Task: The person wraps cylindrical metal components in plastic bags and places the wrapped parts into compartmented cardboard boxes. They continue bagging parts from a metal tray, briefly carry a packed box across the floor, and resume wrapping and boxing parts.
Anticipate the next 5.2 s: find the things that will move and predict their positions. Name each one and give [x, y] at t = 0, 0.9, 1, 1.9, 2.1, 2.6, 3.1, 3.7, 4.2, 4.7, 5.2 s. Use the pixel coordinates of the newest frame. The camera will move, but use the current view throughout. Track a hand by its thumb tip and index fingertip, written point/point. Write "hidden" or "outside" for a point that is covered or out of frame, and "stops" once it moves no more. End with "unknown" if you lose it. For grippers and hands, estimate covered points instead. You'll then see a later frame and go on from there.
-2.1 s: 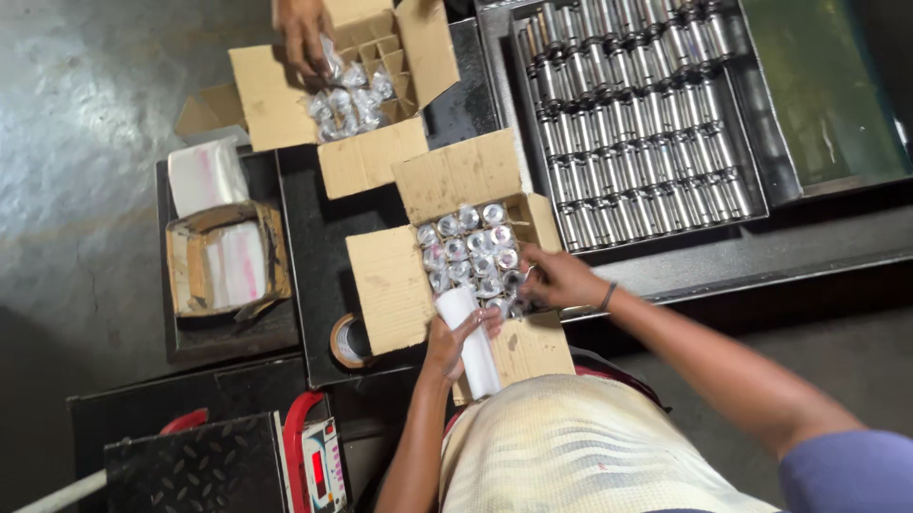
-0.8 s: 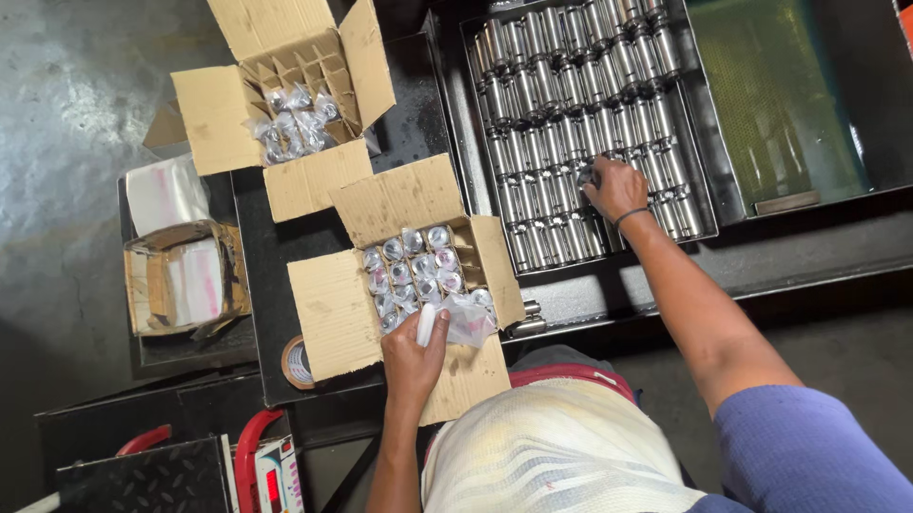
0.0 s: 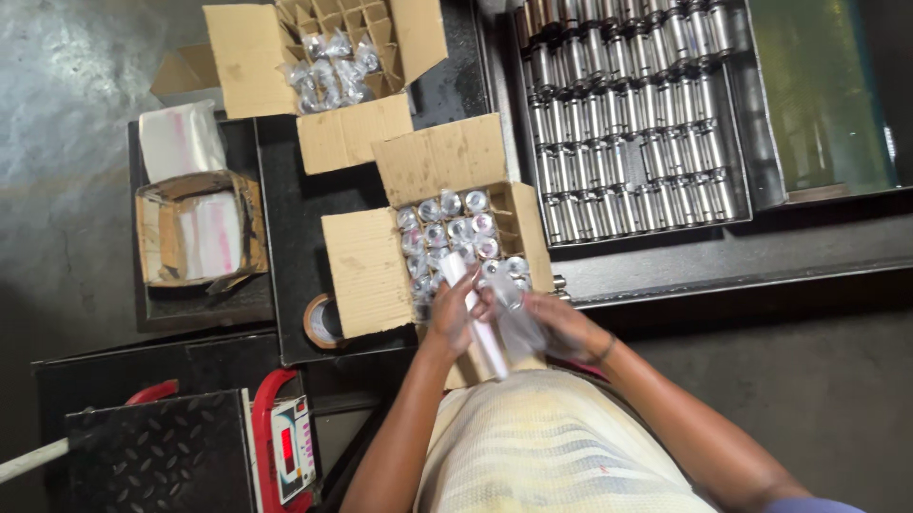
bundle of plastic bags: [474, 313] [469, 318] [486, 314] [437, 295] [451, 284] [510, 315] [477, 321] [451, 329] [444, 337] [472, 304] [457, 272]
metal cylinder: [516, 306] [494, 279] hidden hidden hidden hidden hidden hidden hidden hidden hidden
metal cylinder: [616, 165] [616, 165] [616, 165] [582, 170] [518, 266] [513, 278] [504, 309] [519, 312] [516, 204] [499, 220] [499, 220]
clear plastic bag: [514, 311] [507, 278] hidden hidden hidden hidden hidden hidden hidden hidden hidden
clear plastic bag: hidden hidden hidden [482, 263] [474, 260] [454, 289] [498, 314] [511, 319] [515, 204] [499, 220] [499, 220]
left hand: [478, 271]/[484, 278] [468, 287]/[468, 276] [469, 286]/[477, 271] [454, 284]/[448, 296] [468, 276]/[466, 282] [523, 315]/[526, 311] [508, 287]/[516, 299] [464, 286]/[470, 294] [445, 289]/[451, 295] [463, 281]/[467, 264] [473, 278]/[469, 275]
right hand: [521, 308]/[507, 290] [492, 274]/[494, 263] [493, 293]/[498, 281] [575, 192]/[588, 194] [539, 266]/[537, 278] [531, 282]/[532, 271] [519, 302]/[498, 291] [532, 304]/[521, 295] [524, 218]/[520, 203] [478, 288]/[482, 276] [495, 276]/[497, 230]

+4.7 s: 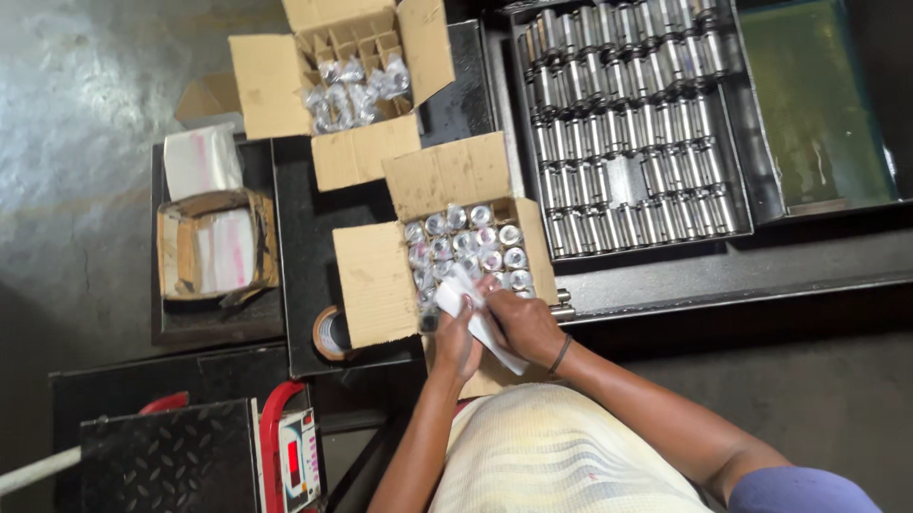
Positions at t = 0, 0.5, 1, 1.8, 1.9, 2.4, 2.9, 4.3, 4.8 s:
bundle of plastic bags: [479, 322] [464, 290] [443, 309] [452, 354] [445, 360] [462, 373] [457, 362] [478, 312] [467, 334]
cardboard box with dividers: [468, 264] [468, 264] [468, 264] [468, 264] [468, 264] [468, 264] [502, 283] [466, 311] [486, 297]
metal cylinder: [601, 182] [601, 182] [575, 184] [543, 335] [556, 296] [531, 228] [531, 228] hidden hidden
clear plastic bag: hidden [497, 291] [473, 300] [540, 337] [571, 300] [558, 201] hidden hidden hidden
left hand: [470, 299]/[474, 283] [480, 296]/[476, 293] [461, 299]/[457, 307] [459, 314]/[466, 320] [450, 316]/[457, 329] [478, 377]/[466, 358] [480, 328]/[476, 338] [472, 313]/[468, 293] [502, 314]/[494, 291]
right hand: [485, 306]/[489, 294] [502, 294]/[504, 249] [557, 193]/[581, 210] [586, 350]/[568, 326] [606, 311]/[600, 285] [630, 263]/[614, 267] [593, 326]/[589, 328] [486, 329]/[484, 294] [375, 336]/[373, 322]

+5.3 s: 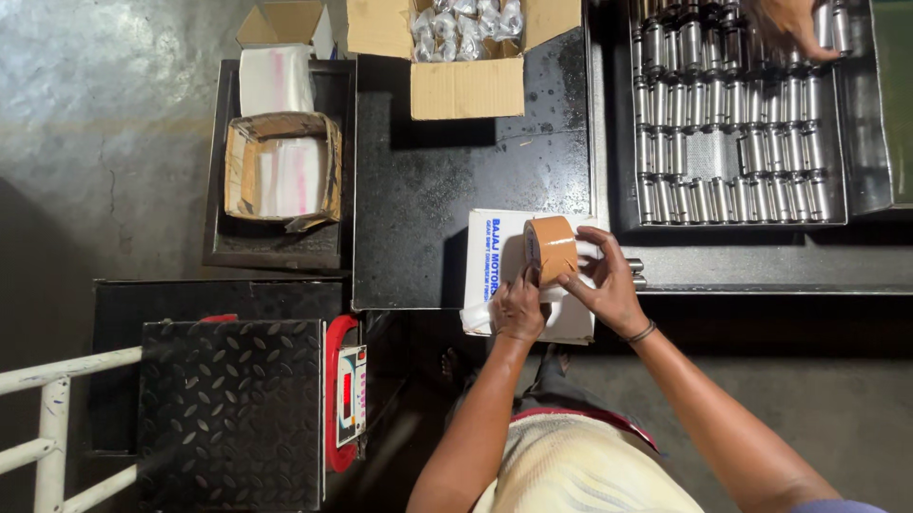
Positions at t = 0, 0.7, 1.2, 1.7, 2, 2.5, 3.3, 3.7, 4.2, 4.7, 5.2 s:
bundle of plastic bags: [499, 311] [504, 327] [522, 388] [503, 362] [495, 351] [462, 369] [496, 436] [407, 480] outside outside outside
cardboard box with dividers: [531, 275] [534, 289] [531, 285] [510, 254] [514, 233] [555, 244] [556, 322] [459, 330] [289, 430] [282, 436] [352, 480]
roll of brown tape: [551, 251] [537, 277] [537, 366] [503, 333] [515, 328] [460, 359] [409, 331] [409, 331] [409, 331] [409, 331] hidden
left hand: [534, 292]/[533, 263] [563, 301]/[523, 286] [553, 395]/[531, 380] [516, 317]/[496, 325] [520, 321]/[511, 327] [472, 379]/[464, 361] [487, 348]/[485, 344] [430, 407]/[434, 410] outside outside/[188, 512] outside
right hand: [559, 279]/[570, 240] [515, 223]/[520, 217] [476, 227]/[499, 216] [468, 249]/[470, 240] [522, 310]/[529, 311] [550, 324]/[537, 309] [593, 249]/[573, 252] [446, 259]/[438, 277] [238, 349]/[249, 346] [228, 369]/[230, 370] [243, 508]/outside

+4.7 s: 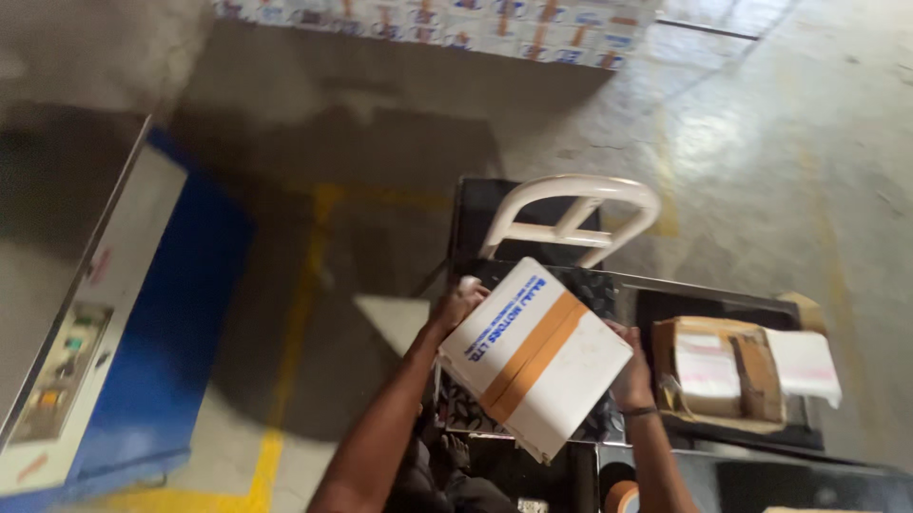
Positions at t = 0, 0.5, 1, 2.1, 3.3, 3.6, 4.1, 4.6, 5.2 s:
bundle of plastic bags: [469, 286] outside outside outside hidden hidden outside outside outside
cardboard box with dividers: [535, 356] [486, 416] outside outside hidden hidden hidden hidden hidden
left hand: [479, 282]/[488, 279] [418, 455]/[434, 447] outside outside unknown
right hand: [627, 338]/[611, 328] [507, 340]/[483, 346] outside unknown

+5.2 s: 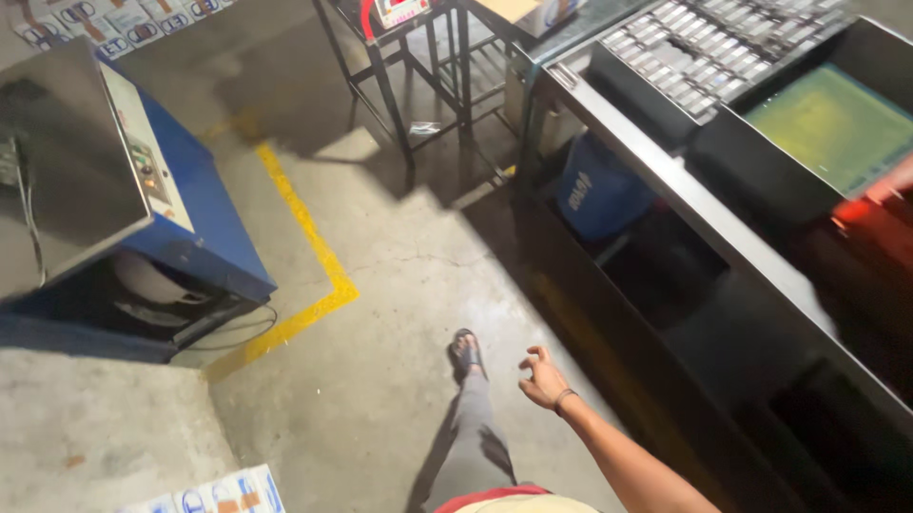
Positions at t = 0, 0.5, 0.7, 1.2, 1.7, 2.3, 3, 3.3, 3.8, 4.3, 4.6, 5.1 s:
bundle of plastic bags: [399, 439] [369, 272] [410, 189] [476, 50] [506, 39] [552, 74] [556, 63] [553, 65] [550, 70] [561, 59] [536, 62] [566, 80]
cardboard box with dividers: hidden outside outside outside [569, 7] [619, 25] [619, 7] [622, 1] [622, 12] outside stops
left hand: [430, 471]/[431, 474] [384, 245]/[385, 249] [426, 164]/[428, 168] [483, 51]/[480, 48] [509, 54]/[519, 20] [548, 94]/[565, 63] [554, 83]/[563, 54] [554, 85]/[562, 58] [554, 89]/[559, 63] [561, 76]/[570, 50] [563, 61]/[563, 61] [582, 69]/[590, 80]
right hand: [514, 378]/[513, 358] [573, 268]/[607, 251] [551, 156]/[562, 145] [521, 74]/[550, 53] [549, 100]/[564, 95] [606, 114]/[616, 122] [594, 62]/[605, 69] [596, 92]/[598, 98] [576, 112]/[585, 111] [619, 119]/[629, 115] [628, 121]/[632, 109] [603, 72]/[616, 71]

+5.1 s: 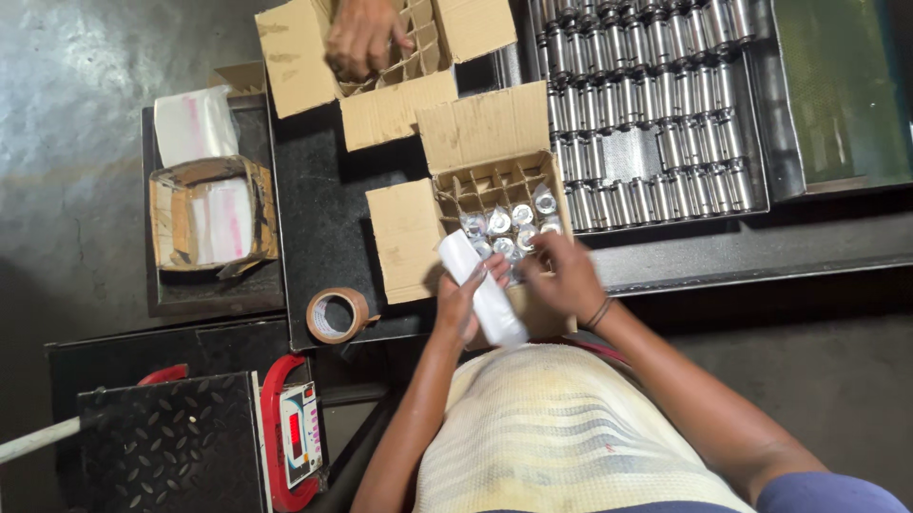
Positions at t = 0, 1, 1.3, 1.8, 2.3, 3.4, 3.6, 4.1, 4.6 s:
bundle of plastic bags: [481, 291] [494, 263] [506, 261] [503, 257] [538, 263] [558, 307] [525, 297] [473, 336] [497, 317]
metal cylinder: [595, 157] [590, 160] [598, 164] [589, 210] [551, 273] [575, 276] [558, 279] [592, 319] [575, 282]
clear plastic bag: hidden [534, 253] [542, 246] [539, 244] [494, 216] [525, 276] [557, 281] [569, 324] [576, 285]
left hand: [485, 268]/[489, 254] [515, 259]/[502, 272] [525, 255]/[512, 260] [523, 250]/[514, 255] [535, 281]/[546, 250] [589, 280]/[591, 285] [537, 261]/[541, 261] [493, 310]/[495, 314] [501, 285]/[499, 276]
right hand: [524, 265]/[532, 248] [580, 158]/[599, 167] [581, 161]/[600, 175] [608, 206]/[602, 233] [539, 279]/[533, 263] [581, 278]/[556, 263] [582, 264]/[544, 287] [584, 332]/[584, 301] [573, 292]/[574, 272]

